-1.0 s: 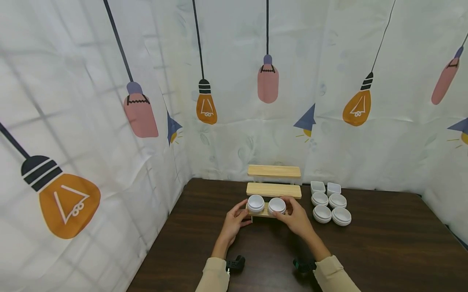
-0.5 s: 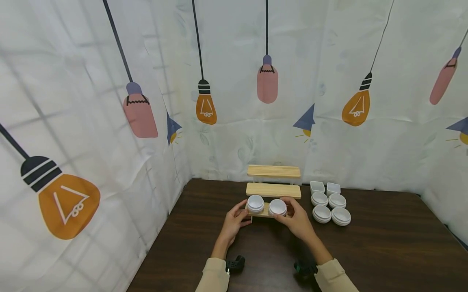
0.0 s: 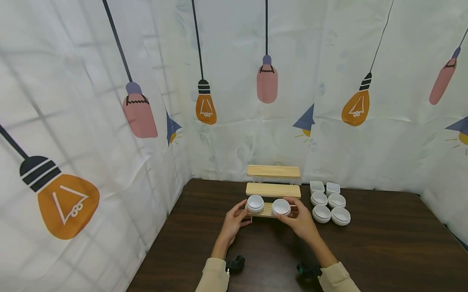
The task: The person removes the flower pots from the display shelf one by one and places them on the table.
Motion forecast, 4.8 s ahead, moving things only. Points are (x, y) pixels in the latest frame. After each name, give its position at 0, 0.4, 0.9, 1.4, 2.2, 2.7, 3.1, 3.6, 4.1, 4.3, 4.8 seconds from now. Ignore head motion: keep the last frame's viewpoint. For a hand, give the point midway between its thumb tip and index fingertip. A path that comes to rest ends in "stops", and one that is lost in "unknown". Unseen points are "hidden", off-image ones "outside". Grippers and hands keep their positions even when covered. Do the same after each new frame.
round white flower pot: (282, 208) (284, 209) (289, 210) (295, 214) (307, 218) (312, 222) (317, 224) (322, 226) (325, 228) stops
right hand: (274, 209) (276, 209) (282, 211) (288, 214) (300, 219) (306, 222) (311, 225) (316, 226) (319, 228) stops

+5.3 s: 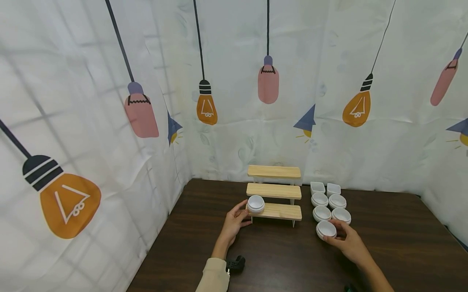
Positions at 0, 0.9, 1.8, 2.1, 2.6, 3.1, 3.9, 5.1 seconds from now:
right hand: (320, 231) (321, 231) (316, 219) (303, 213) (276, 212) (259, 208) (251, 205) (251, 206)

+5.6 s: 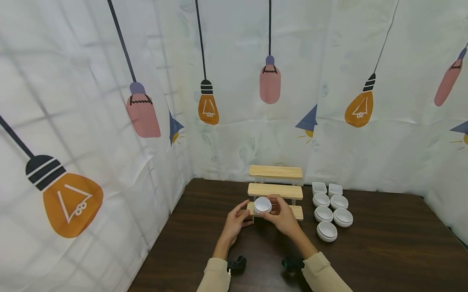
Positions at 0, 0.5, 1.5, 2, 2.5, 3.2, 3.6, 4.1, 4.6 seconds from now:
round white flower pot: (263, 206) (270, 206) (290, 212) (297, 213) (307, 215) (319, 216) (328, 216) (337, 219) (344, 222)
right hand: (256, 207) (264, 208) (284, 213) (291, 215) (301, 215) (315, 217) (323, 217) (334, 220) (340, 223)

